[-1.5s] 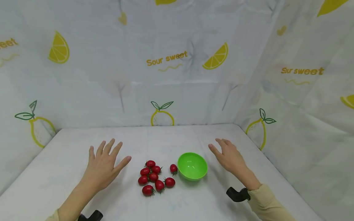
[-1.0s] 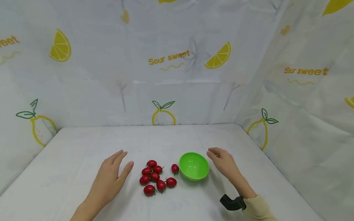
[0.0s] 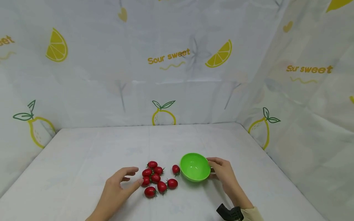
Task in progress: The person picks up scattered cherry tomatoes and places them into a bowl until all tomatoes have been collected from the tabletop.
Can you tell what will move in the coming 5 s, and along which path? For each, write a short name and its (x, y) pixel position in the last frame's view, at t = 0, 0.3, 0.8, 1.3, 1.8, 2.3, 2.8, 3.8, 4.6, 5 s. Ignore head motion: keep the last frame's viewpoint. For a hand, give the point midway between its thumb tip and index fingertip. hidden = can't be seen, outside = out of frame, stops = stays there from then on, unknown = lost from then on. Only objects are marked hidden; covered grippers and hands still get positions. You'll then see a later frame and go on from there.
red cherry tomato: (150, 192) (150, 192) (150, 192) (151, 192) (150, 191) (150, 189) (149, 187) (150, 181) (179, 165) (186, 166)
left hand: (145, 175) (150, 183) (155, 192) (156, 194) (156, 194) (156, 192) (155, 189) (156, 182) (184, 166) (191, 167)

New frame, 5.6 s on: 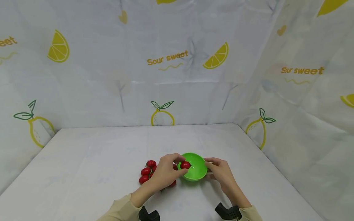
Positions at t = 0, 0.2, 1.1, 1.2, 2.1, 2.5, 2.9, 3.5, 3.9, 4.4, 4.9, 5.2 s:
left hand: (190, 166) (189, 166) (158, 166) (150, 166) (148, 178) (146, 178) (146, 178) (147, 180) stops

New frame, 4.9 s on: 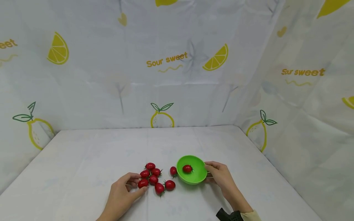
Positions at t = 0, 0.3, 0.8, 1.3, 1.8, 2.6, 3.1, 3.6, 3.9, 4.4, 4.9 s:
red cherry tomato: (143, 184) (142, 182) (142, 180) (142, 179) (147, 174) (176, 166) (183, 167) (182, 168) (183, 172) (190, 177) (190, 177)
left hand: (148, 183) (147, 183) (147, 182) (148, 179) (152, 173) (182, 169) (188, 169) (188, 170) (187, 172) (174, 177) (165, 181)

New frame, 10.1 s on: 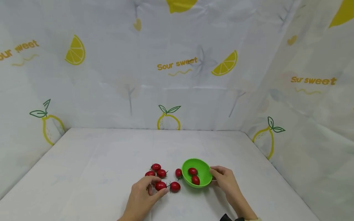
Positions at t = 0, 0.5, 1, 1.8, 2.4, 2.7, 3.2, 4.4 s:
red cherry tomato: (161, 186) (162, 185) (169, 175) (189, 166) (189, 168) (188, 170) (189, 177) (191, 178)
left hand: (169, 187) (170, 185) (179, 175) (197, 168) (198, 169) (197, 172) (197, 174) (159, 176)

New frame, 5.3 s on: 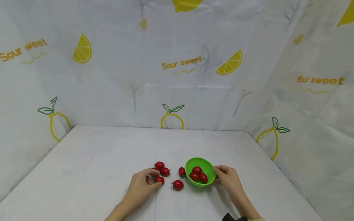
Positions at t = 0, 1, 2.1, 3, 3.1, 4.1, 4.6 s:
red cherry tomato: (160, 180) (160, 181) (158, 175) (158, 171) (158, 171) (171, 173) (188, 167)
left hand: (165, 180) (165, 182) (165, 176) (163, 172) (163, 172) (176, 174) (194, 168)

